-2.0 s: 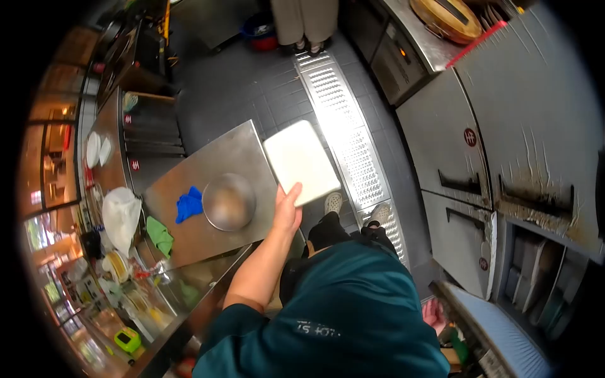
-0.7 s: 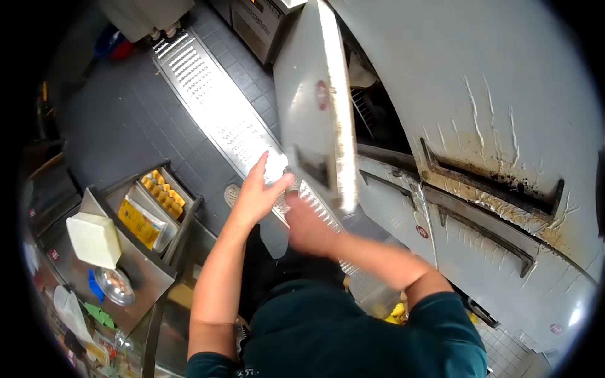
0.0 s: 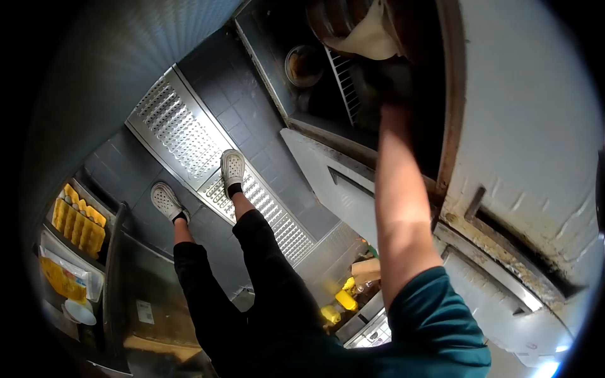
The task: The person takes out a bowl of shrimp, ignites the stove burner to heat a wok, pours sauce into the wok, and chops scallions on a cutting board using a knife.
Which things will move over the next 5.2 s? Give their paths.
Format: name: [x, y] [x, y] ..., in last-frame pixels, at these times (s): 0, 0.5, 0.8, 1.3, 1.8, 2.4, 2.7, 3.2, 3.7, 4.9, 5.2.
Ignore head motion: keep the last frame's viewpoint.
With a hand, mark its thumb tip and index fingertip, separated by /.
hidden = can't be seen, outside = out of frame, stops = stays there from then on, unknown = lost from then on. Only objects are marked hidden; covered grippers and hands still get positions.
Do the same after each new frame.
white tub of chopped greens: hidden [393, 84] [354, 134] hidden hidden hidden hidden hidden hidden hidden hidden
grey fridge door with red sticker: [113, 85] [110, 87] [105, 72] outside outside outside outside outside outside hidden hidden
right hand: [411, 92]/[410, 85] [410, 104]/[406, 102] [367, 172]/[352, 162] unknown

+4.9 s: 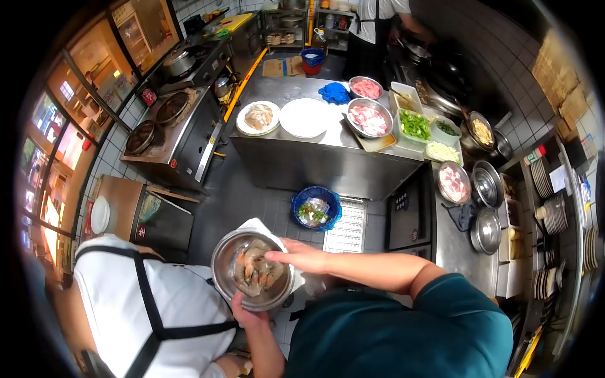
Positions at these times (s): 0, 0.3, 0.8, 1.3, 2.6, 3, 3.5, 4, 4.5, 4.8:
steel bowl of shrimp: [252, 269] [214, 242] [183, 164] [151, 127] [238, 20] [255, 8] [259, 5] [249, 6] [237, 9] [236, 10]
white tub of minced garlic: [274, 269] [234, 235] [197, 156] [160, 123] [238, 27] [255, 16] [261, 11] [252, 10] [240, 14] [239, 13]
white tub of chopped greens: [259, 241] [217, 213] [189, 143] [159, 112] [238, 24] [254, 13] [259, 8] [251, 7] [239, 10] [237, 10]
translucent plastic lid: [256, 230] [212, 194] [184, 122] [155, 97] hidden hidden hidden hidden hidden hidden
left hand: [235, 294]/[241, 274] [202, 268]/[209, 256] [168, 182]/[174, 180] [137, 138]/[146, 138] [227, 22]/[231, 23] [247, 9]/[251, 11] [252, 6]/[254, 6] [245, 5]/[246, 7] [232, 8]/[234, 9] [230, 8]/[230, 10]
right hand: [267, 256]/[264, 239] [221, 219]/[223, 209] [190, 138]/[195, 145] [157, 110]/[162, 116] [245, 13]/[246, 24] [261, 4]/[261, 11] [264, 1]/[265, 7] [253, 0]/[254, 7] [242, 6]/[240, 10] [240, 6]/[240, 10]

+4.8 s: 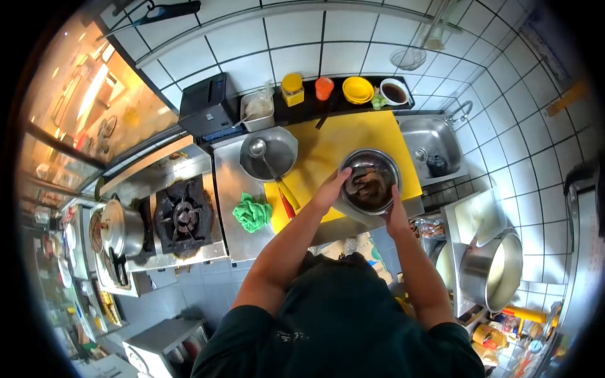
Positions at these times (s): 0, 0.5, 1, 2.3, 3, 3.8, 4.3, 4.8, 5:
steel bowl of shrimp: [370, 181] [367, 180] [342, 174] [311, 152] stops
white tub of chopped greens: [362, 197] [359, 195] [359, 195] [359, 195] [357, 196] [408, 163] [385, 141] [388, 147] [388, 147]
translucent plastic lid: hidden [360, 198] [360, 198] [360, 198] [356, 196] [412, 161] [386, 140] [389, 145] [389, 145]
steel pan with yellow handle: [268, 154] [269, 154] [219, 196] [236, 210] [201, 197] [179, 214] stops
ladle with red handle: [272, 174] [271, 171] [221, 209] [235, 227] [208, 207] [187, 226] stops
left hand: [346, 170]/[350, 170] [291, 201]/[290, 196] [240, 247]/[238, 240] [242, 267]/[242, 262] [228, 239]/[227, 242] [207, 251]/[206, 248] [272, 218]/[260, 207] [284, 207]/[267, 211] [285, 212]/[268, 216]
right hand: [394, 188]/[387, 187] [396, 187]/[396, 188] [374, 185]/[374, 185] [300, 170]/[301, 171] [380, 182]/[381, 181] [436, 174]/[430, 172] [411, 147]/[407, 146] [407, 177]/[409, 176] [408, 179]/[410, 177]

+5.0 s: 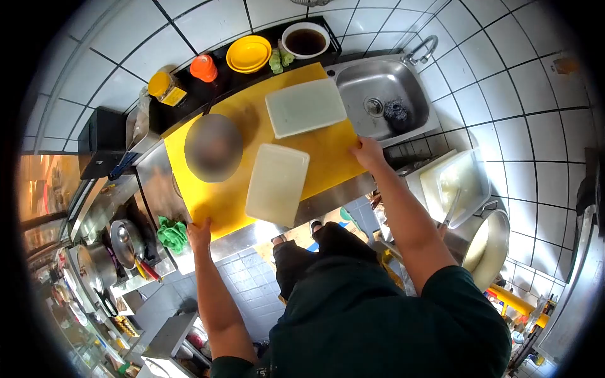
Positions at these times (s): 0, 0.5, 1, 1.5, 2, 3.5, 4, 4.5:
steel bowl of shrimp: [214, 147] [214, 147] [212, 170] [203, 234] [214, 221] stops
white tub of minced garlic: [277, 184] [277, 184] [284, 197] [220, 160] [193, 152] stops
translucent plastic lid: [277, 184] [277, 184] [278, 199] [210, 161] [181, 152] [198, 181] hidden hidden
translucent plastic lid: [305, 107] [305, 107] [305, 107] [305, 107] [305, 107] [249, 164] hidden hidden
yellow cutting board: [265, 149] [267, 162] [276, 162] stops
left hand: [209, 218]/[196, 225] [213, 231]/[196, 235] [198, 187]/[200, 186] [188, 248]/[188, 243] [174, 220]/[166, 210] [193, 224]/[176, 197] [133, 255]/[92, 242] [189, 245]/[185, 236]
right hand: [350, 148]/[356, 144] [358, 157]/[360, 146] [304, 209]/[287, 202] [231, 181]/[217, 169] [226, 166]/[220, 141] [215, 220]/[201, 205] unknown

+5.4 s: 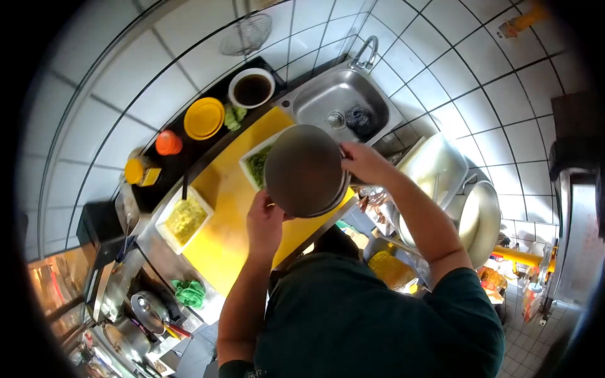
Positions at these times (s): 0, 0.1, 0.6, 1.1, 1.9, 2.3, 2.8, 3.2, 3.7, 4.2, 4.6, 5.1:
steel bowl of shrimp: [306, 171] [329, 146] [342, 98] stops
white tub of chopped greens: [259, 163] [259, 163] [282, 158] [230, 166] [222, 170] stops
long ladle with wooden handle: [436, 189] [436, 189] [436, 189] [436, 189] [436, 189] [436, 189] [436, 189] [436, 189] [436, 189] [439, 190] [443, 190] [448, 201]
left hand: [282, 199]/[281, 190] [306, 181]/[293, 166] [288, 191]/[283, 182] [239, 190]/[239, 189] [239, 211]/[227, 198] [250, 221]/[235, 210] [266, 250]/[259, 235] [275, 278]/[270, 260] [415, 236]/[405, 230] [431, 230]/[430, 215] [424, 240]/[437, 221] [441, 243]/[445, 225]
right hand: [341, 163]/[339, 153] [359, 137]/[359, 131] [360, 100]/[363, 100] [363, 65]/[365, 64] [367, 64]/[366, 64] [368, 74]/[370, 68] [357, 142]/[364, 136] [372, 247]/[368, 246] [462, 270]/[475, 263] unknown

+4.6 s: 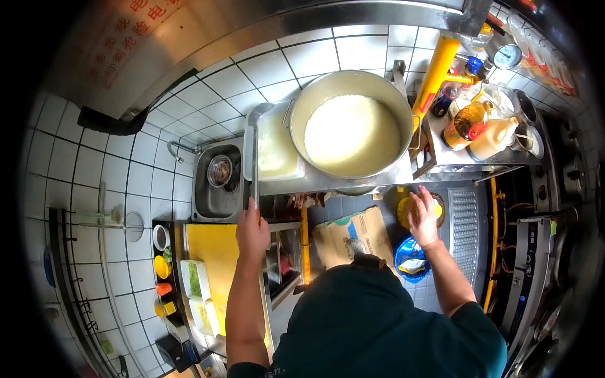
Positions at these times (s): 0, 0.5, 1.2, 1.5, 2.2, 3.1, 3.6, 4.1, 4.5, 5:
steel pan with yellow handle: outside outside outside outside outside [215, 346] stops
ladle with red handle: hidden hidden outside outside outside [223, 350] [225, 349] [225, 349] [225, 349] hidden
long ladle with wooden handle: [254, 165] [282, 156] [284, 179] hidden hidden hidden hidden hidden hidden hidden
left hand: [262, 220]/[252, 199] [310, 191]/[295, 176] outside outside outside outside [356, 370]/[361, 369] outside/[388, 374] [380, 375]/[388, 372] [369, 370]/[378, 367]
right hand: [411, 211]/[413, 194] [392, 228]/[390, 214] [362, 283]/[357, 273] [304, 319]/[296, 312] outside [233, 358]/[234, 355] [298, 372]/[298, 369] outside [297, 368]/[301, 364] [300, 376]/[305, 375]

